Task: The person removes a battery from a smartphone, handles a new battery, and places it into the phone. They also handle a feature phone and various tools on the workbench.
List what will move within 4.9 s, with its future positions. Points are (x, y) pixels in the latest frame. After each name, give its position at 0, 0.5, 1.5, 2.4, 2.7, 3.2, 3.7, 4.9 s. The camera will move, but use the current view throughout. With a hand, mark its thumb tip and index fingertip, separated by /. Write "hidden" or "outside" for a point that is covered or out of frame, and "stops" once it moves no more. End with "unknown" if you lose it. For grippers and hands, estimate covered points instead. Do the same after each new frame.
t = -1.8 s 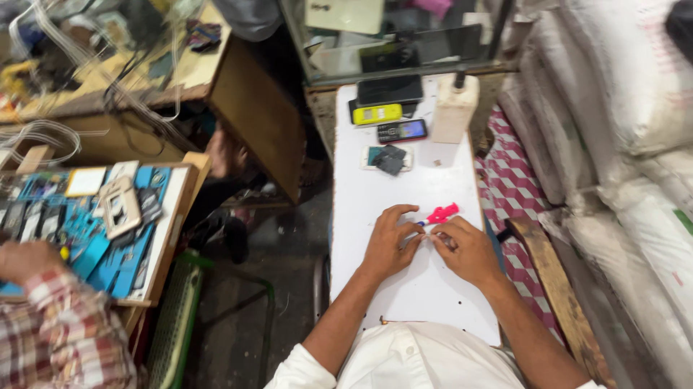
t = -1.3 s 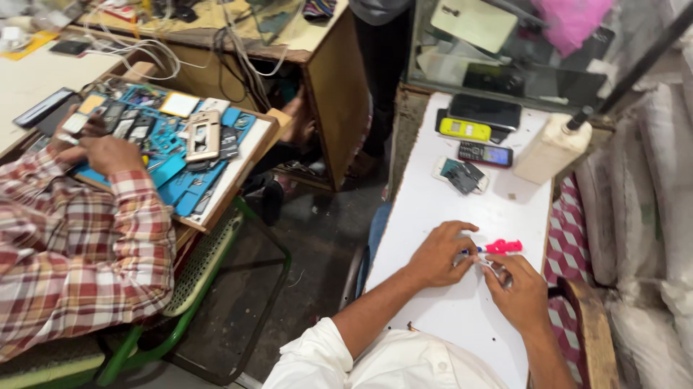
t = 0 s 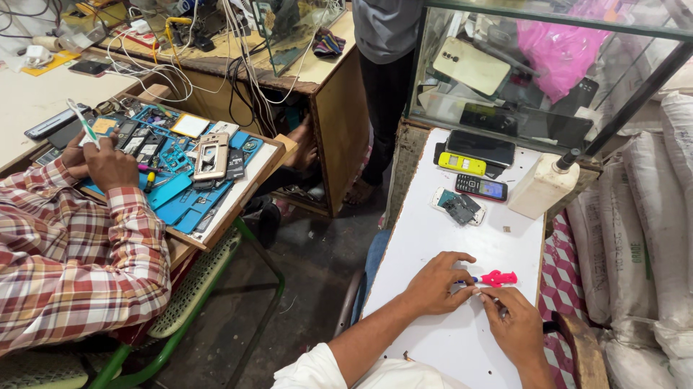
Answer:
small thin metal tool: (479, 292) (480, 292) (479, 292) (478, 295) (479, 296) (479, 297) (480, 298) (508, 248)
left hand: (474, 292)/(468, 288) (475, 296)/(470, 290) (476, 295)/(470, 291) (476, 295)/(470, 292) (475, 296)/(470, 293) (477, 297)/(471, 293) (478, 300)/(472, 294) (468, 273)/(471, 265)
right hand: (481, 299)/(484, 288) (483, 299)/(485, 287) (482, 299)/(483, 289) (481, 302)/(482, 289) (481, 302)/(483, 291) (484, 303)/(486, 294) (483, 304)/(486, 299) (506, 253)/(511, 258)

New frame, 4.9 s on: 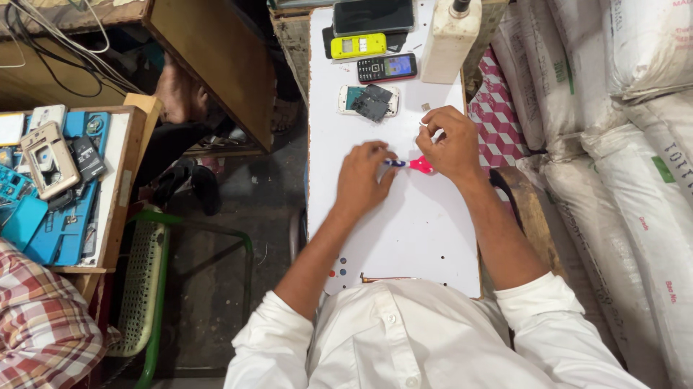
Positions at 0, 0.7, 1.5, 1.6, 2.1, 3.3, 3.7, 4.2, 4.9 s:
pink and blue toothbrush: (413, 164) (413, 164) (402, 163) (402, 164) (425, 142) (350, 51) (375, 39) (374, 40) (388, 47)
small thin metal tool: (423, 124) hidden hidden hidden hidden hidden hidden hidden (406, 175)
left hand: (393, 167)/(393, 157) (383, 133)/(377, 102) (361, 119)/(370, 94) (362, 118)/(367, 90) (369, 116)/(361, 89) (386, 126)/(381, 109) (386, 127)/(382, 114) (385, 127)/(382, 115) (383, 140)/(380, 127)
right hand: (423, 130)/(429, 134) (422, 135)/(433, 144) (397, 181)/(409, 160) (397, 182)/(407, 163) (425, 150)/(432, 142) (361, 54)/(368, 46) (391, 42)/(389, 39) (373, 70)/(373, 60) (409, 174)/(407, 169)

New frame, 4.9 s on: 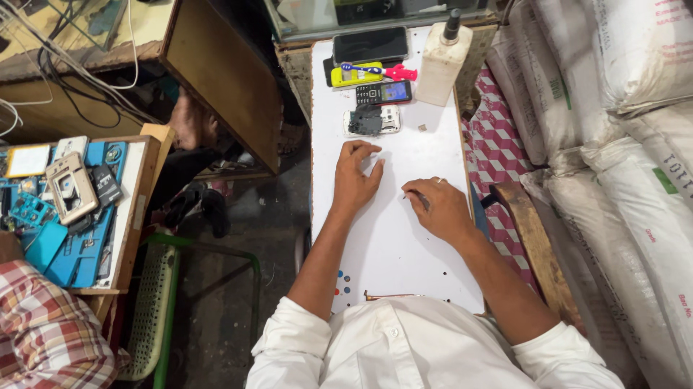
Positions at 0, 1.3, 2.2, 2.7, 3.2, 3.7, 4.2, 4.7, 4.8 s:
small thin metal tool: (405, 194) (355, 194) stops
left hand: (382, 162)/(379, 149) (363, 223)/(344, 197) (363, 218)/(350, 198) (354, 207)/(350, 198) (352, 205)/(351, 199) (352, 206)/(350, 201) (355, 210)/(345, 208) (355, 210)/(348, 216) (357, 211)/(349, 215)
right hand: (408, 194)/(406, 188) (363, 196)/(361, 194) stops

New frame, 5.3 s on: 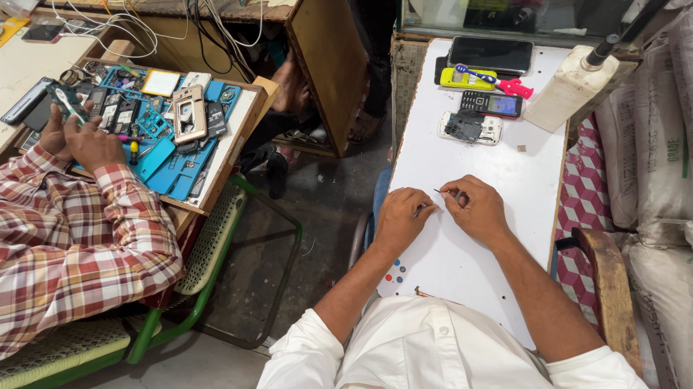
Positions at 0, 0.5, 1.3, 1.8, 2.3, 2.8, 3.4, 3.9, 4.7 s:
left hand: (437, 208)/(429, 206) (434, 200)/(428, 197) (370, 211)/(343, 193) (372, 234)/(362, 208) (370, 233)/(366, 209) stops

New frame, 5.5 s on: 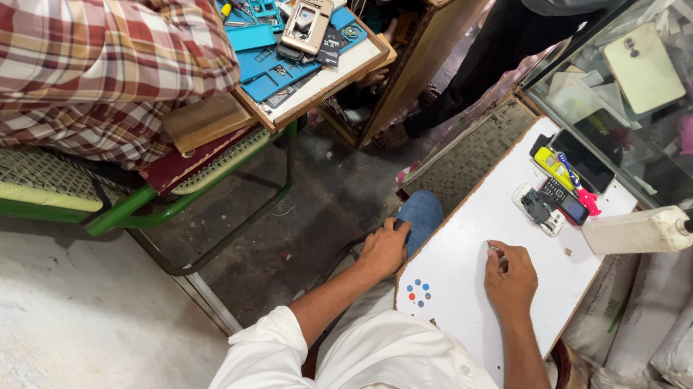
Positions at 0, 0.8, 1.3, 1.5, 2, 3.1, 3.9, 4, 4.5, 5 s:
small thin metal tool: (489, 245) (489, 244) (489, 244) (488, 242) (486, 241) (496, 247) (502, 255) (505, 260) (515, 277) (518, 284)
black smartphone: hidden hidden hidden hidden hidden (518, 26) (493, 70) (483, 85) (483, 218) (461, 267)
orange and white phone battery: hidden hidden hidden hidden hidden (562, 10) (533, 51) (521, 66) (507, 245) (449, 291)
left hand: (402, 248)/(407, 223) (401, 246)/(408, 222) (402, 246)/(408, 222) (401, 246)/(408, 222) (412, 192)/(407, 169) (520, 31)/(513, 30) (512, 65)/(507, 52) (503, 80)/(498, 64) (492, 233)/(491, 214) (454, 279)/(462, 273)
right hand: (491, 253)/(491, 245) (490, 252)/(490, 244) (490, 253)/(490, 243) (489, 252)/(489, 241) (488, 249)/(486, 239) (497, 255)/(494, 246) (502, 265)/(499, 256) (507, 270)/(504, 261) (518, 281)/(523, 274) (477, 288)/(474, 281)

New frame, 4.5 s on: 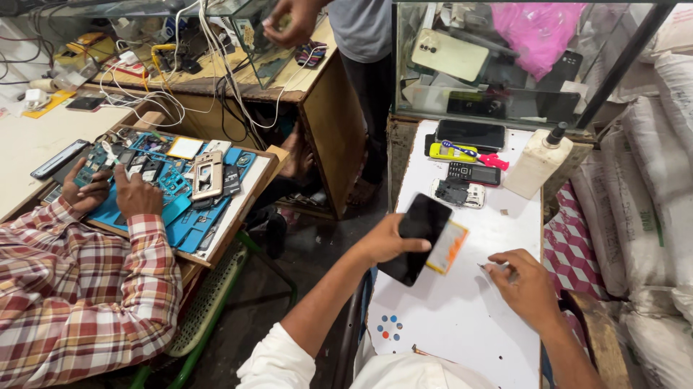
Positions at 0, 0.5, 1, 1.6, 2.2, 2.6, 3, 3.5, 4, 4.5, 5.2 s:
small thin metal tool: (483, 267) (489, 271) (495, 275) hidden hidden hidden hidden hidden hidden hidden hidden
black smartphone: (415, 239) (435, 286) (432, 297) (472, 258) (473, 246) (463, 245) (467, 252) stops
orange and white phone battery: (447, 247) (438, 315) (423, 320) (444, 277) (442, 256) (433, 257) stops
left hand: (426, 247)/(422, 229) (430, 303)/(440, 291) (423, 306)/(442, 292) (472, 227)/(462, 173) (463, 258)/(460, 249) (459, 257)/(457, 249) (461, 263)/(458, 255) (463, 266)/(460, 260) (463, 264)/(459, 256) (458, 260)/(454, 252) (463, 264)/(458, 255)
right hand: (488, 268)/(490, 259) (461, 296)/(458, 291) (449, 317)/(452, 312) (472, 285)/(467, 280) (470, 271)/(465, 267) (462, 271)/(462, 272) (471, 271)/(470, 270) (478, 267)/(478, 268) (478, 266)/(477, 269) (494, 261)/(481, 274) (493, 262)/(479, 255)

